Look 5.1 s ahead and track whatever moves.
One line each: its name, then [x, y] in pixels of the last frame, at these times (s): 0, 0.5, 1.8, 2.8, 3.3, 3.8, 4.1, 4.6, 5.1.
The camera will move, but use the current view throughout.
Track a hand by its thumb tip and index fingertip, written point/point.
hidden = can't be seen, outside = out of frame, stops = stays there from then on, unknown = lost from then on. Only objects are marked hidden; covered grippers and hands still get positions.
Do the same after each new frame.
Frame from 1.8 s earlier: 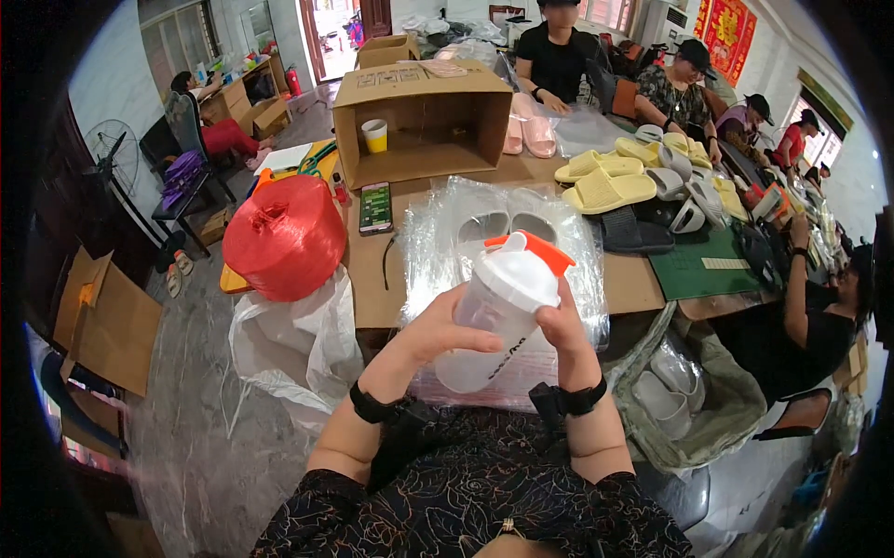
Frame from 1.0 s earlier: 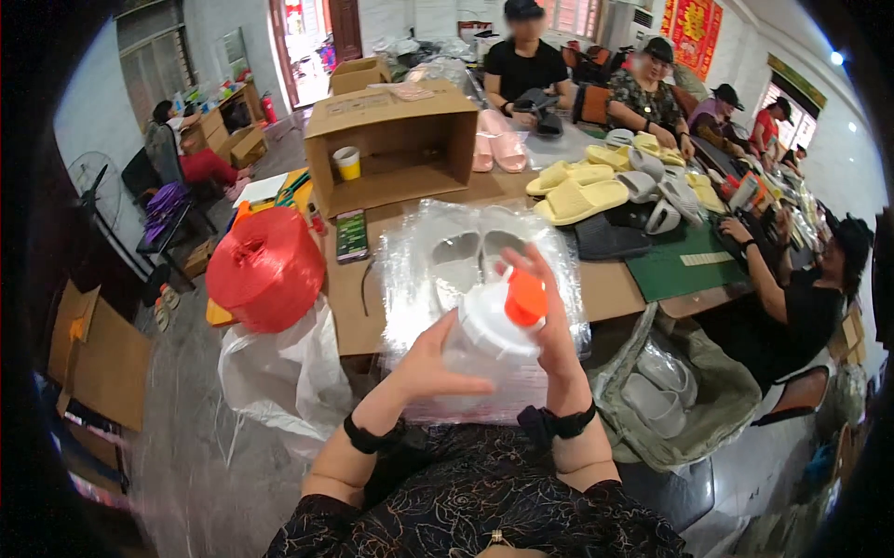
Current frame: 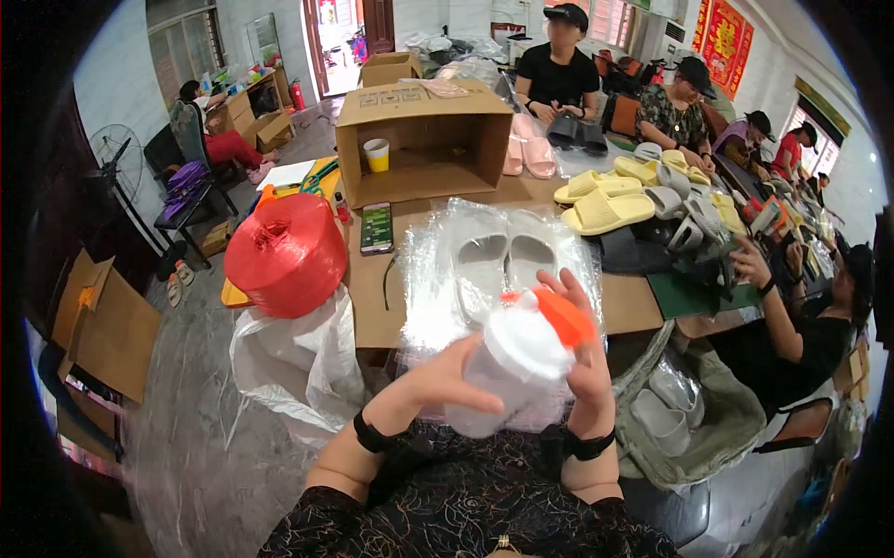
clear shaker bottle with orange cap: [514, 363] [515, 368] [427, 155] [416, 149] [424, 139] stops
left hand: [501, 409]/[518, 335] [509, 410]/[520, 331] [445, 158]/[414, 147] [431, 151]/[400, 135] [499, 233]/[478, 195] [491, 310]/[489, 279] [489, 311]/[484, 282] [476, 303]/[464, 271] [459, 289]/[446, 262]
right hand: [572, 372]/[561, 273] [549, 406]/[556, 280] [517, 340]/[527, 309] [519, 337]/[528, 310] [517, 335]/[527, 307] [503, 323]/[511, 291] [513, 311]/[528, 288] [490, 256]/[512, 258] [525, 262]/[532, 269]

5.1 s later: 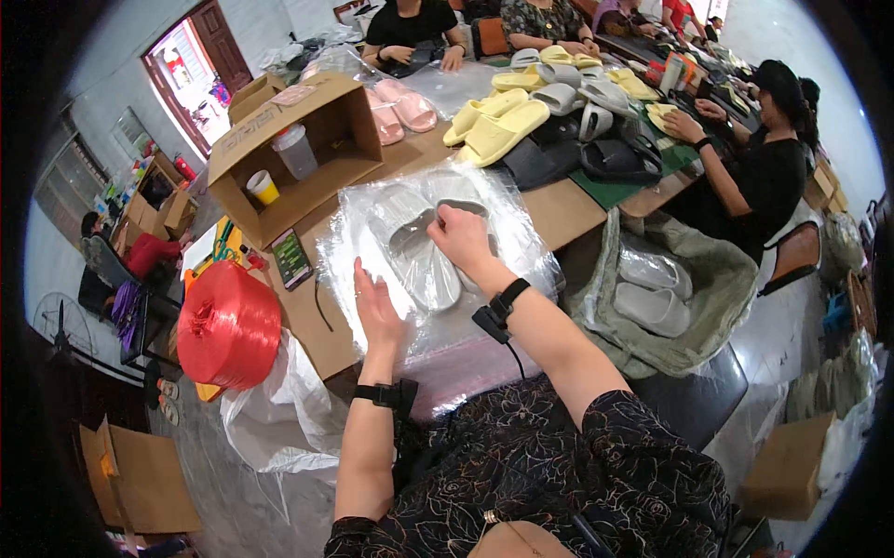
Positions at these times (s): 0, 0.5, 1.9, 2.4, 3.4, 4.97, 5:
bagged pair of grey slippers: [433, 240] [654, 254] [649, 297] stops
pair of yellow slippers: [497, 123] [497, 123] [496, 128] [463, 83] [437, 245] [561, 241] [566, 243]
left hand: [381, 281]/[359, 261] [385, 281]/[366, 262] [405, 293]/[374, 271] [405, 288]/[375, 269] [393, 283]/[379, 262] [440, 279]/[410, 242] [445, 285]/[418, 246]
right hand: [433, 222]/[443, 225] [672, 259]/[670, 265] [495, 147]/[500, 129] [484, 81]/[493, 77] [462, 222]/[472, 205] [569, 240]/[574, 241] [573, 243]/[577, 243]

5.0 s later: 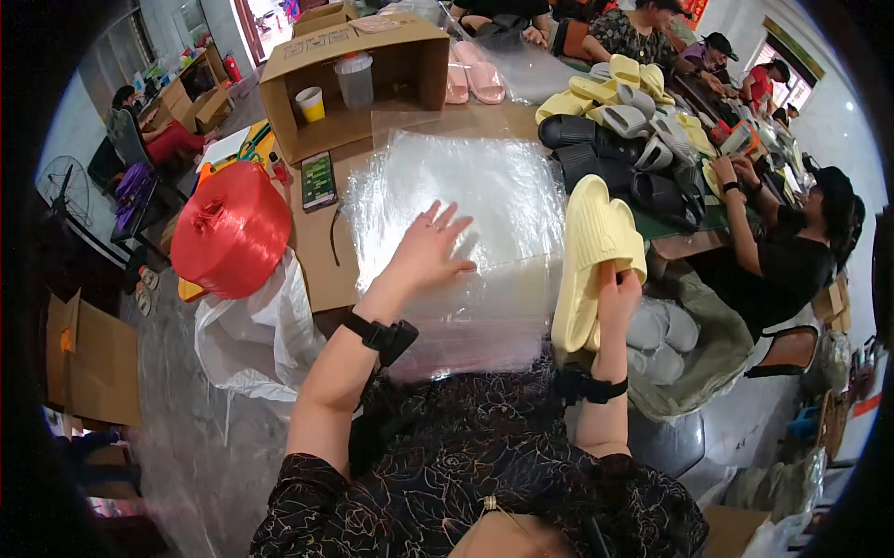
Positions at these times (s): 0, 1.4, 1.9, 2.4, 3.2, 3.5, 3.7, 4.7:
pair of yellow slippers: [598, 258] [511, 299] [501, 281] [476, 200] [471, 208] stops
clear plastic bag: [458, 223] [453, 220] [459, 228] [469, 228] [469, 236] [471, 236] [474, 237] [467, 221]
left hand: [468, 257]/[454, 210] [449, 229]/[451, 218] [486, 270]/[499, 251] [482, 295]/[500, 269] [430, 260]/[415, 217] [393, 309]/[415, 278] [406, 331]/[425, 315] [387, 244]/[383, 244]
right hand: [604, 260]/[606, 262] [532, 313]/[531, 293] [501, 285]/[515, 285] [472, 195]/[488, 199] [495, 292]/[494, 267] [597, 284]/[590, 258] [587, 291]/[573, 262] [542, 235]/[540, 249]

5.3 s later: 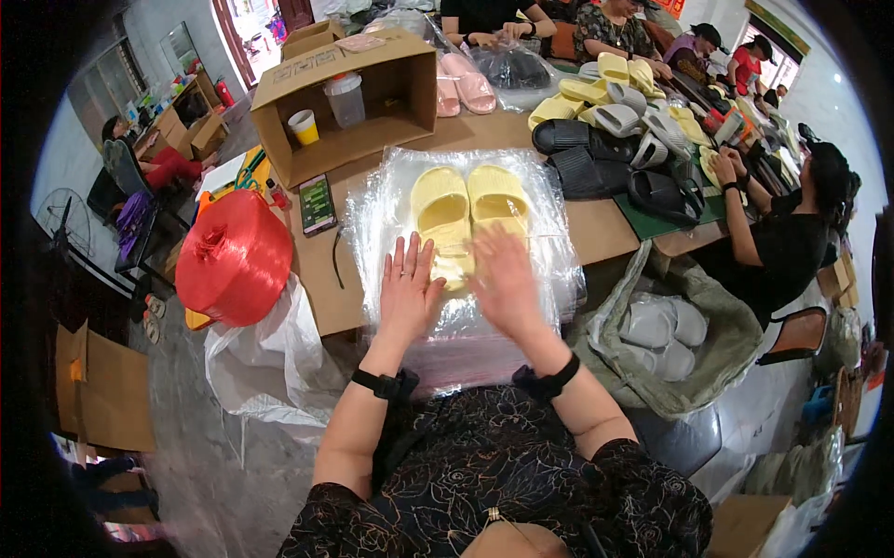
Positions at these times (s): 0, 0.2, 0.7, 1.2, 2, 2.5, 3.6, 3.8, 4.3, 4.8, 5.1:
pair of yellow slippers: [471, 223] [471, 223] [471, 223] [471, 223] [466, 215] [486, 213] [641, 298] [635, 305] stops
pair of black slippers: [664, 197] [664, 197] [664, 197] [664, 197] [664, 197] [664, 197] [664, 197] [664, 197] [644, 195] [494, 188] [469, 207]
clear plastic bag: [469, 237] [474, 236] [469, 236] [476, 234] [466, 231] [488, 228] [648, 304] [641, 308] stops
left hand: [439, 280]/[429, 241] [434, 279]/[429, 243] [434, 275]/[426, 241] [435, 276]/[428, 241] [436, 275]/[428, 241] [443, 281]/[410, 241] [444, 284]/[412, 243] [444, 286]/[412, 244] [440, 293]/[404, 253] [452, 286]/[414, 247] [452, 285]/[414, 246]
right hand: [468, 276]/[469, 238] [433, 299]/[433, 260] [540, 264]/[561, 240] [454, 279]/[464, 245] [451, 210]/[483, 209] [487, 201]/[494, 205] [610, 303]/[611, 302] [656, 245]/[657, 243] [642, 182]/[655, 182] [461, 213]/[473, 205] [493, 244]/[494, 222]

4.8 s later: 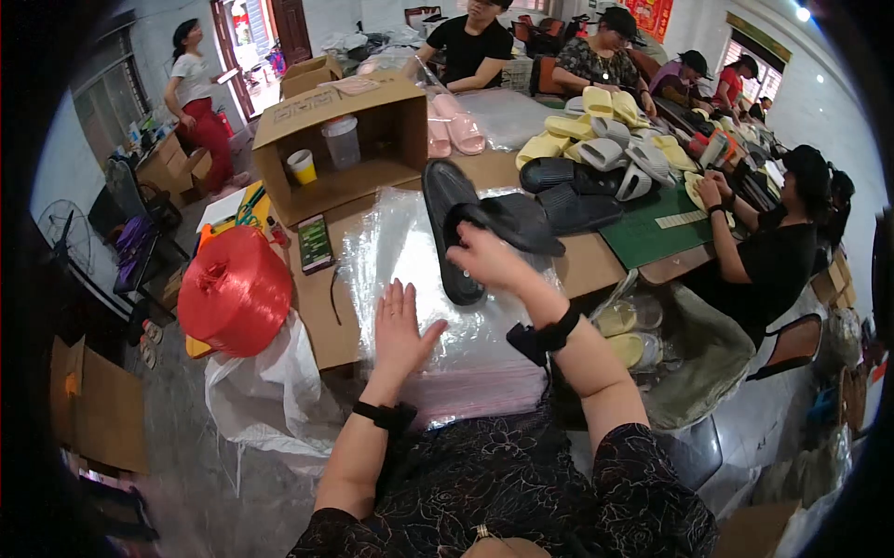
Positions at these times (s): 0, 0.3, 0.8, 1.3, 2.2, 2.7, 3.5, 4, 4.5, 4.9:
pair of black slippers: [482, 227] [457, 247] [437, 253] [417, 253] [455, 281] [559, 268] [611, 316] [512, 347] [503, 343] [474, 298]
clear plastic bag: [454, 293] [454, 293] [454, 293] [454, 293] [454, 293] [447, 280] [449, 276] [442, 280] [448, 279] [458, 292]
left hand: [443, 323]/[406, 285] [443, 321]/[406, 284] [445, 323]/[408, 287] [444, 324]/[425, 294] [431, 323]/[409, 289] [446, 308]/[404, 281] [451, 317]/[448, 290] [444, 289]/[447, 280] [466, 298]/[475, 281] [483, 331]/[498, 307]
right hand: [450, 252]/[462, 245] [480, 282]/[481, 261] [440, 261]/[458, 261] [399, 261]/[421, 238] [454, 267]/[473, 269] [573, 263]/[586, 283] [623, 311]/[623, 300] [537, 359]/[535, 336] [504, 342]/[523, 343] [480, 300]/[493, 300]

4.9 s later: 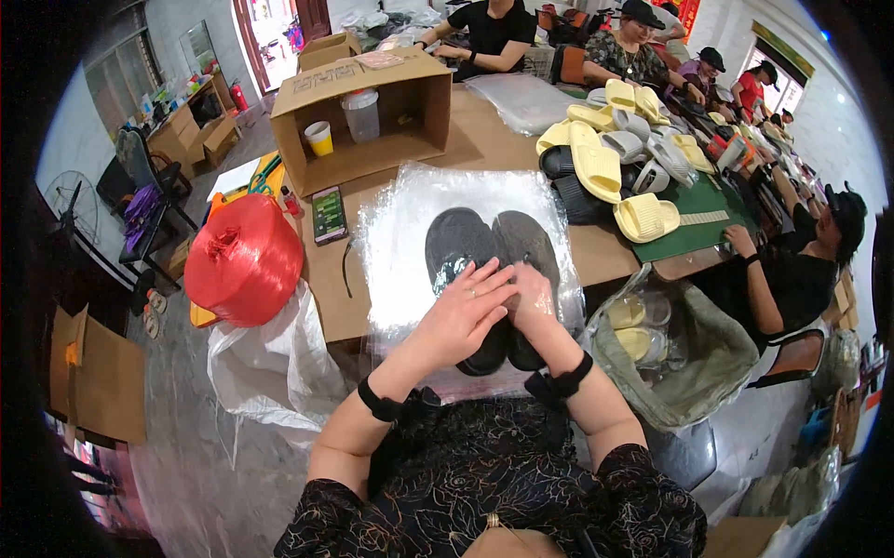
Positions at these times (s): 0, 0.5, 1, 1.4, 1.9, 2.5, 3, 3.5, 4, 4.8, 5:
pair of black slippers: [492, 279] [482, 239] stops
clear plastic bag: [475, 272] [477, 264] [478, 271] [474, 276] [475, 264] [477, 253] [476, 256] [477, 258] [477, 251] stops
left hand: [500, 312]/[516, 289] [461, 303]/[474, 276] [397, 335]/[405, 297] [390, 342]/[412, 333] [396, 317]/[401, 320] [406, 286]/[401, 292] [456, 298]/[452, 267] [452, 302]/[449, 270] [451, 299]/[449, 265] [449, 305]/[446, 273] [451, 305]/[446, 273]
right hand: [496, 282]/[509, 283] [474, 230]/[491, 226] [584, 322]/[581, 301] [552, 337]/[540, 329] [566, 310]/[562, 306] [552, 276]/[557, 278] [550, 272]/[561, 258] [492, 302]/[505, 267] [440, 313]/[449, 272] stops

